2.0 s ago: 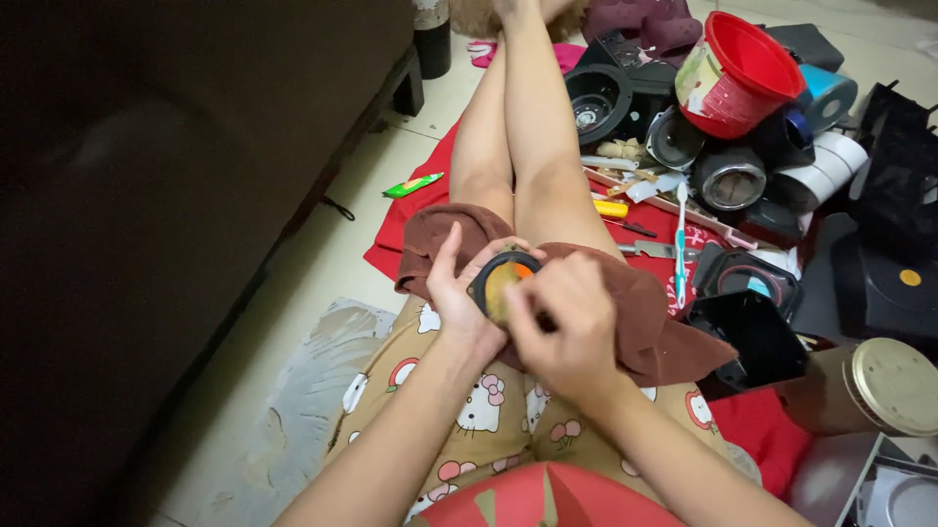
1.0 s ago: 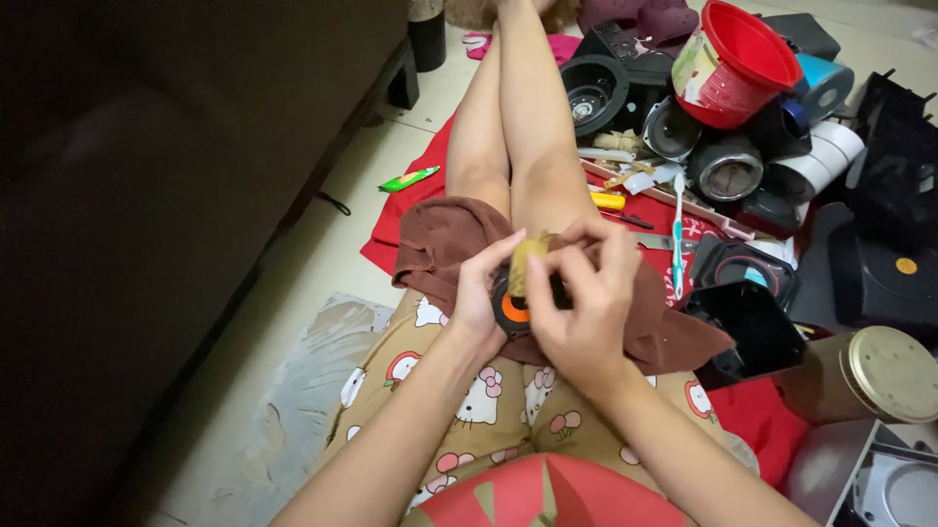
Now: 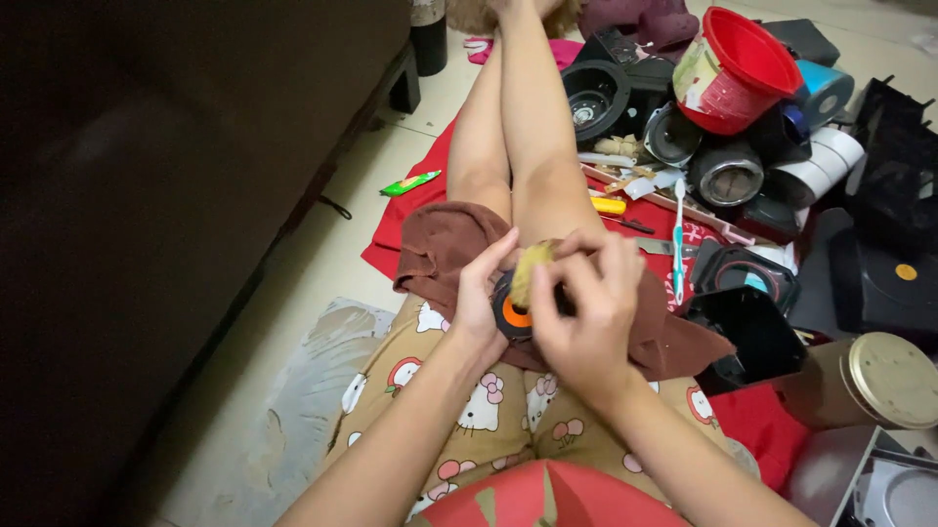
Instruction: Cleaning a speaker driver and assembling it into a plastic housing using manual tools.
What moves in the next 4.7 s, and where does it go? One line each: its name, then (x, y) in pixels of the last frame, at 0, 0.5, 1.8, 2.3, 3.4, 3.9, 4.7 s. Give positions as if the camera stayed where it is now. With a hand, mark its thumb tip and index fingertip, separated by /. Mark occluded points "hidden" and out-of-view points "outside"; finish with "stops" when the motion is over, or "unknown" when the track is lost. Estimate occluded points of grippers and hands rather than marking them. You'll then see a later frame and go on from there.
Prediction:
small speaker driver with orange cone: (522, 305) (500, 280) (490, 271) (493, 271) (524, 300) (515, 275) (488, 258)
yellow sponge scrap: (531, 271) (497, 299) (525, 275) (517, 285) (530, 265) (521, 277) (506, 271)
left hand: (508, 232)/(532, 257) (456, 218)/(510, 232) (445, 215)/(490, 225) (447, 213)/(494, 223) (521, 234)/(541, 251) (494, 218)/(535, 240) (431, 218)/(493, 216)
right hand: (534, 259)/(550, 292) (504, 291)/(520, 323) (531, 264)/(546, 292) (521, 272)/(539, 299) (535, 259)/(549, 286) (529, 269)/(543, 299) (519, 261)/(531, 286)

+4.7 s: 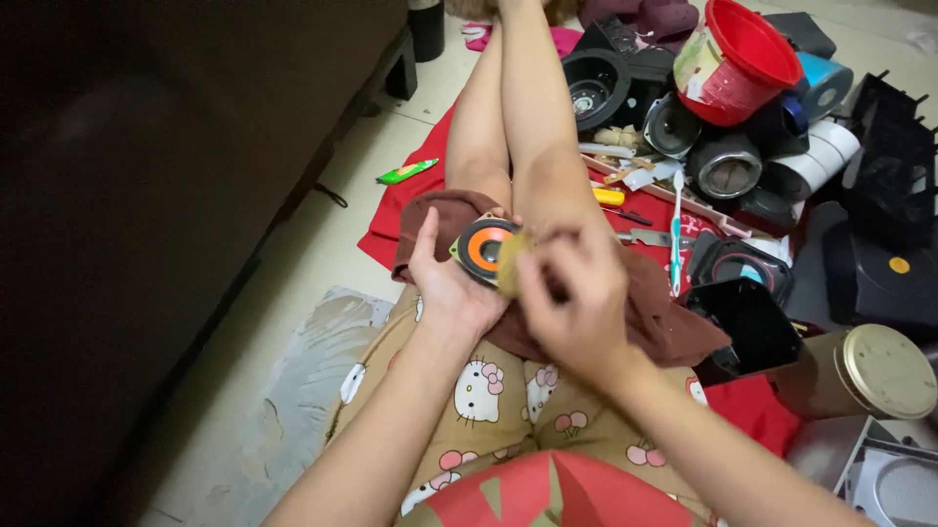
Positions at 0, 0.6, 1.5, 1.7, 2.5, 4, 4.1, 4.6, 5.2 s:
small speaker driver with orange cone: (491, 250) (489, 258) (485, 260) (489, 259) (488, 251) (524, 299) (525, 298) (506, 260) (524, 225)
yellow sponge scrap: (511, 262) (518, 240) (534, 248) (546, 232) (488, 297) (522, 254) (524, 250) (513, 249) (637, 189)
left hand: (433, 208)/(496, 207) (425, 207)/(487, 210) (422, 206)/(480, 212) (423, 206)/(485, 212) (423, 201)/(488, 208) (512, 222)/(537, 236) (513, 212)/(543, 232) (451, 209)/(514, 214) (541, 228)/(531, 206)
right hand: (524, 252)/(536, 278) (522, 234)/(538, 256) (544, 230)/(550, 255) (553, 220)/(559, 247) (491, 284)/(508, 310) (533, 239)/(542, 265) (537, 236)/(546, 263) (528, 243)/(534, 267) (652, 182)/(647, 215)

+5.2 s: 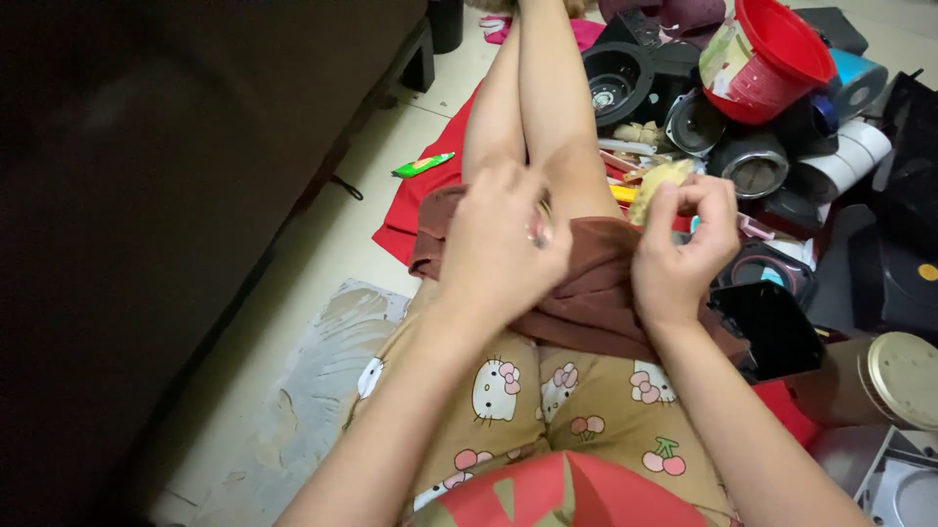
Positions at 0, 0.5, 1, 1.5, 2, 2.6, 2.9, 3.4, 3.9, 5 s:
small speaker driver with orange cone: (539, 222) (524, 273) (524, 273) (524, 273) (526, 194) (530, 142) (547, 281) (536, 274) stops
yellow sponge scrap: (657, 187) (616, 197) (607, 200) (742, 115) (708, 153) (636, 190) (637, 189) (553, 248) (536, 263) (569, 245)
brown cloth: (586, 290) (586, 290) (571, 277) (585, 255) (576, 272) (532, 226) stops
left hand: (556, 226)/(547, 204) (515, 230)/(487, 209) (443, 201)/(437, 228) (423, 225)/(419, 245) (510, 201)/(482, 169) (553, 152)/(503, 141) (524, 228)/(506, 205) (459, 212)/(472, 214) (455, 209)/(480, 228) (433, 210)/(487, 208)
right hand: (672, 179)/(666, 213) (622, 192)/(630, 204) (616, 192)/(622, 201) (758, 112)/(769, 115) (722, 159)/(731, 163) (651, 186)/(640, 194) (650, 186)/(641, 194) (567, 239)/(566, 262) (547, 248)/(553, 275) (581, 240)/(584, 266)

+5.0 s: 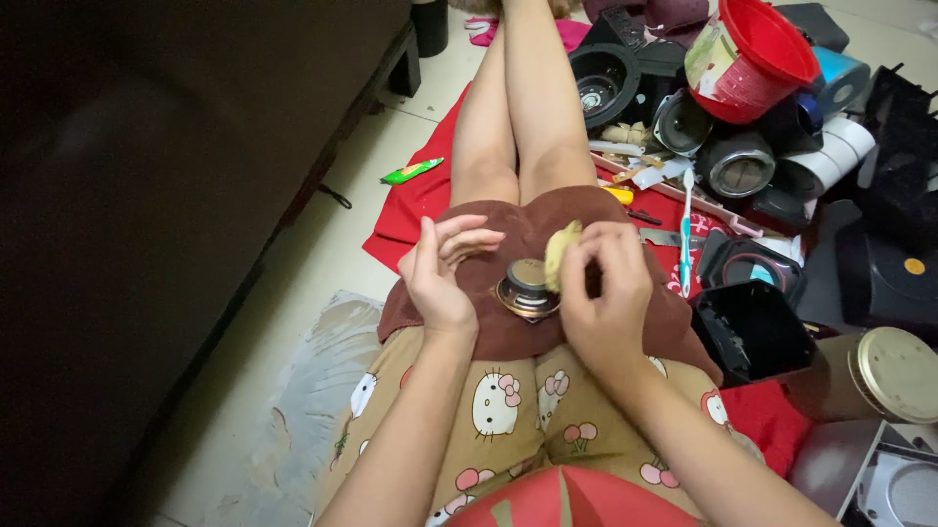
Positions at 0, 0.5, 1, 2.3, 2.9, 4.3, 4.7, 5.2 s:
yellow sponge scrap: (560, 253) (527, 270) (532, 259) (501, 290) (511, 303) (556, 286) (559, 285) (580, 268)
left hand: (422, 221)/(477, 217) (448, 215)/(488, 216) (537, 259)/(526, 242) (495, 279)/(492, 274) (510, 293)/(499, 288) (552, 330)/(497, 244) (558, 328)/(510, 249) (530, 321)/(511, 262)
right hand: (572, 248)/(576, 274) (548, 264)/(551, 284) (548, 249)/(547, 244) (569, 243)/(575, 231) (562, 230)/(558, 257) (580, 266)/(582, 249) (587, 259)/(582, 247) (610, 248)/(605, 234)

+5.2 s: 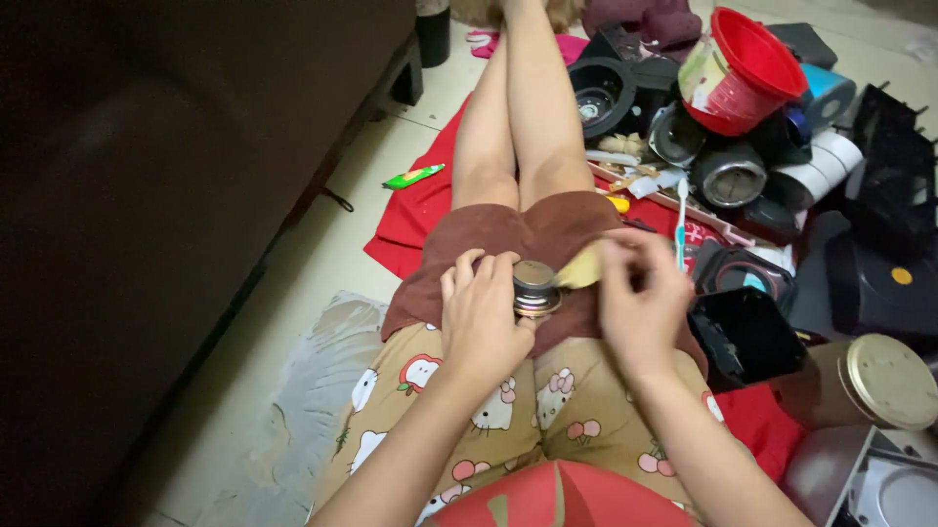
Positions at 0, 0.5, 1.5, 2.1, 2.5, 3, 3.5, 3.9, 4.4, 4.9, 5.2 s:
small speaker driver with orange cone: (533, 287) (530, 289) (563, 304) (492, 244) (488, 239) (487, 245) (467, 242) (422, 228) (540, 200) (538, 210) (541, 218)
yellow sponge scrap: (580, 266) (575, 273) (601, 288) (578, 283) (578, 283) (578, 283) (578, 283) (578, 283) (578, 283) hidden hidden
black plastic speaker housing: (744, 337) (744, 337) (744, 337) (744, 337) (744, 337) (729, 327) (547, 161) (508, 179) (558, 191) (542, 194) (537, 199)
left hand: (531, 320)/(513, 262) (555, 313)/(510, 265) (577, 346)/(570, 274) (467, 226)/(491, 234) (459, 225)/(481, 226) (460, 238)/(484, 230) (434, 234)/(468, 223) (399, 208)/(423, 190) (554, 229)/(555, 153) (516, 239)/(534, 156) (520, 241)/(537, 158)
right hand: (609, 249)/(604, 235) (603, 254)/(597, 240) (607, 251)/(600, 241) (584, 252)/(579, 232) (644, 264)/(654, 229) (689, 349)/(779, 305) (537, 240)/(564, 90) (510, 254)/(520, 126) (532, 259)/(546, 136) (534, 233)/(551, 201) (531, 246)/(550, 198)

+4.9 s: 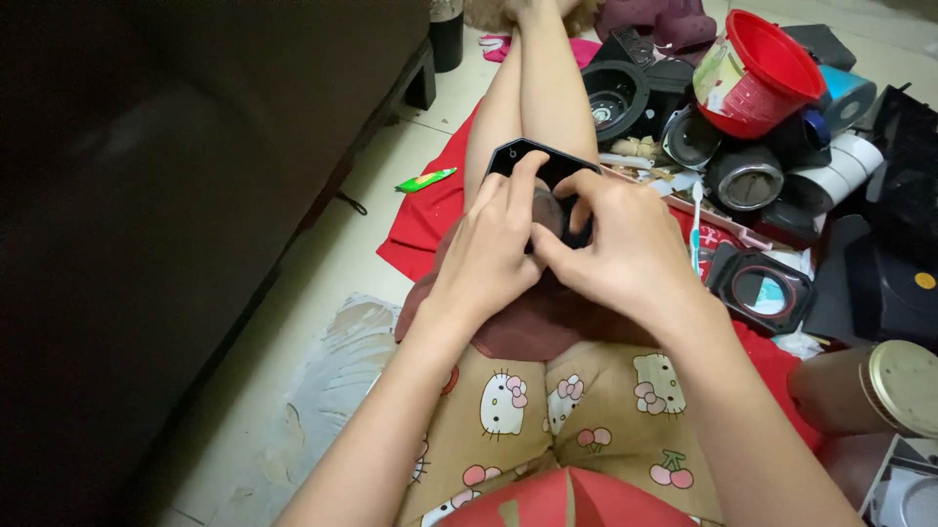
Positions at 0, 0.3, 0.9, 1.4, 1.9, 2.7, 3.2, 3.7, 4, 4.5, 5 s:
small speaker driver with orange cone: (545, 212) (548, 220) (546, 222) (561, 224) (527, 276) (535, 274) stops
black plastic speaker housing: (548, 198) (542, 204) (539, 204) (566, 215) (534, 268) stops
left hand: (522, 242)/(541, 157) (527, 244)/(545, 158) (503, 285)/(489, 135) (544, 291)/(559, 157) (571, 338)/(506, 215) stops
right hand: (541, 236)/(558, 203) (538, 250)/(558, 200) (543, 248)/(574, 205) (564, 252)/(579, 195) (562, 285)/(545, 259) (567, 281)/(572, 265) (545, 301)/(571, 276) (552, 309)/(576, 286) (555, 300)/(577, 285) (550, 299)/(574, 283) (549, 303)/(572, 280)

